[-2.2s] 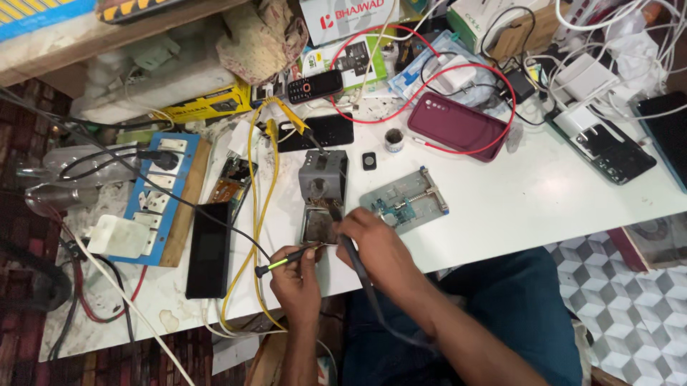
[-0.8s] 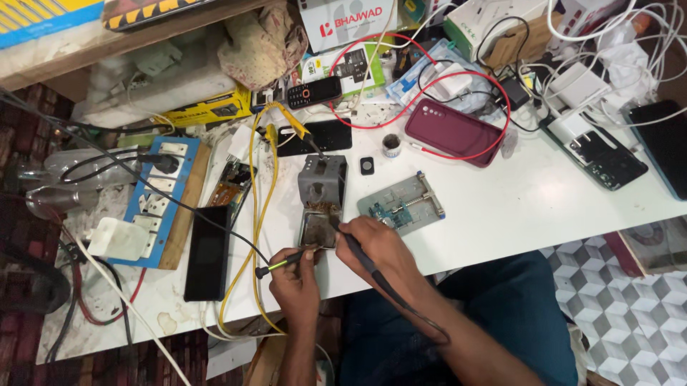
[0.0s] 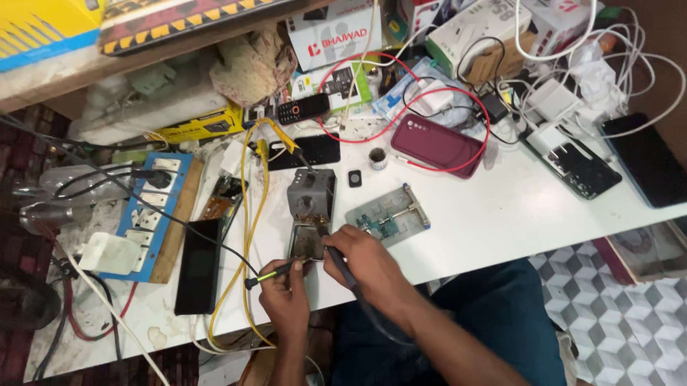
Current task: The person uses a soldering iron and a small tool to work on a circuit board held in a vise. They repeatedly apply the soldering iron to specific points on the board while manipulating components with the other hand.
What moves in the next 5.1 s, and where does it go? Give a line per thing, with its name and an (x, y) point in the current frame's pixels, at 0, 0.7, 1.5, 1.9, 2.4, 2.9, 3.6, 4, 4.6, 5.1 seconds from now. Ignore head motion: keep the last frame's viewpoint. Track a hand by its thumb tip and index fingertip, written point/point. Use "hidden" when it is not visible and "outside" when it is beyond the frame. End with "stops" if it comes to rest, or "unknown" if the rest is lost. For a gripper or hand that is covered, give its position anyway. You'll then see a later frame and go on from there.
grey and black soldering iron: (343, 268) (458, 252) (474, 251) (453, 267) (452, 270) (449, 271) (451, 271) (450, 272) (445, 277) (443, 279)
small green and black screwdriver: (275, 272) (274, 276) (299, 294) (349, 258) (354, 258) stops
left hand: (298, 264)/(286, 260) (297, 266)/(288, 264) (321, 277)/(311, 275) (372, 249)/(362, 242) stops
right hand: (327, 254)/(323, 237) (469, 246)/(449, 243) (465, 253)/(464, 243) (430, 260)/(438, 253) (430, 264)/(440, 257) (424, 264)/(435, 258) (426, 263)/(434, 258) (426, 265)/(435, 259) (426, 271)/(429, 260) (424, 273)/(425, 262)

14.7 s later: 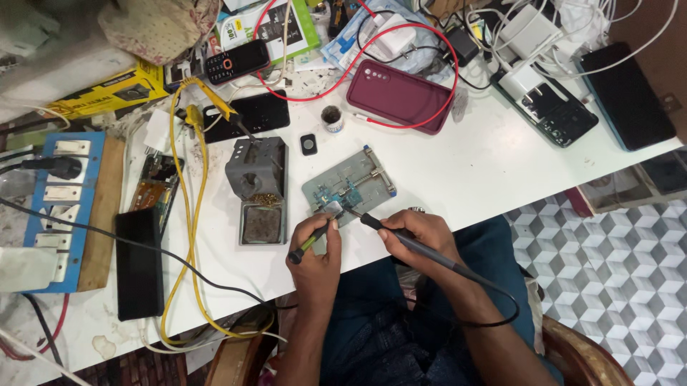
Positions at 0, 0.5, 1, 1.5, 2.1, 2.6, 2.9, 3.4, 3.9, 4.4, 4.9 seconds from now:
small green and black screwdriver: (312, 238) (311, 239) (311, 239) (312, 238) (313, 238) (313, 232) (312, 232) (311, 224) (304, 226) stops

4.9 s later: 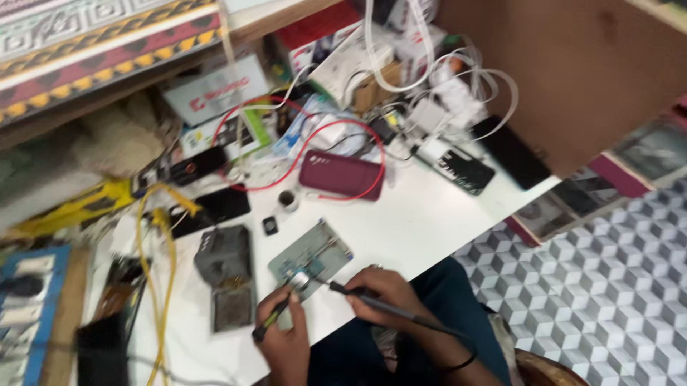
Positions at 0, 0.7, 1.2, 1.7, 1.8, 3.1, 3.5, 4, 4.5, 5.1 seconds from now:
grey and black soldering iron: (371, 301) (371, 302) (371, 302) (368, 301) (367, 302) (367, 304) (372, 296) (376, 284) (372, 289) (371, 291)
right hand: (352, 302)/(351, 290) (349, 300)/(349, 289) (348, 300)/(349, 289) (346, 302)/(345, 289) (345, 302)/(345, 289) (344, 306)/(343, 292) (351, 294)/(350, 282) stops

